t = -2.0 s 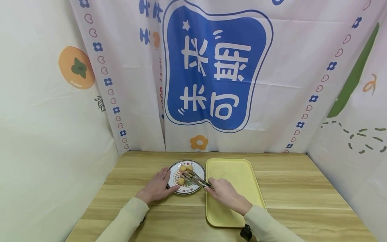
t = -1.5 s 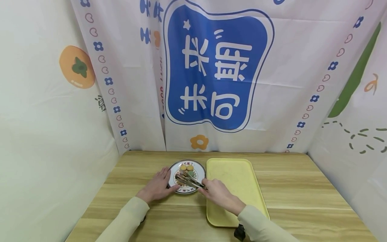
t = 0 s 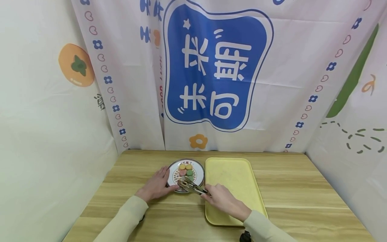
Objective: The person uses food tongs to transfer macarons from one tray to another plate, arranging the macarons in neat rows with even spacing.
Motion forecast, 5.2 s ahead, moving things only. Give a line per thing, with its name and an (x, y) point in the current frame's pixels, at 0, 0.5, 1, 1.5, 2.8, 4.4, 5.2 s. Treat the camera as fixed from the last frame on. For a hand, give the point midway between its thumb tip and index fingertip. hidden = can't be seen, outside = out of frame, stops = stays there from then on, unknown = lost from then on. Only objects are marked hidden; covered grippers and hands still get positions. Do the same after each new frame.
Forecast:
metal food tongs: (193, 186) (195, 184) (200, 182) (207, 184) (222, 192) (224, 192) (220, 187)
yellow macaron: hidden hidden hidden (210, 192) (210, 192) (211, 189) (209, 182)
right hand: (199, 195) (200, 194) (207, 193) (215, 195) (227, 202) (230, 201) (225, 197)

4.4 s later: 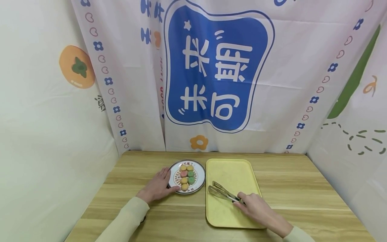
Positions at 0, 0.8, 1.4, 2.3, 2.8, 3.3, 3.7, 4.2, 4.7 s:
metal food tongs: (225, 194) (221, 188) (212, 186) (205, 187) (204, 186) (204, 184) (210, 182) (221, 179) (234, 176)
yellow macaron: (212, 191) (210, 183) (201, 182) (193, 184) stops
right hand: (231, 203) (226, 198) (218, 196) (210, 196) (209, 196) (211, 194) (214, 193) (224, 189) (236, 185)

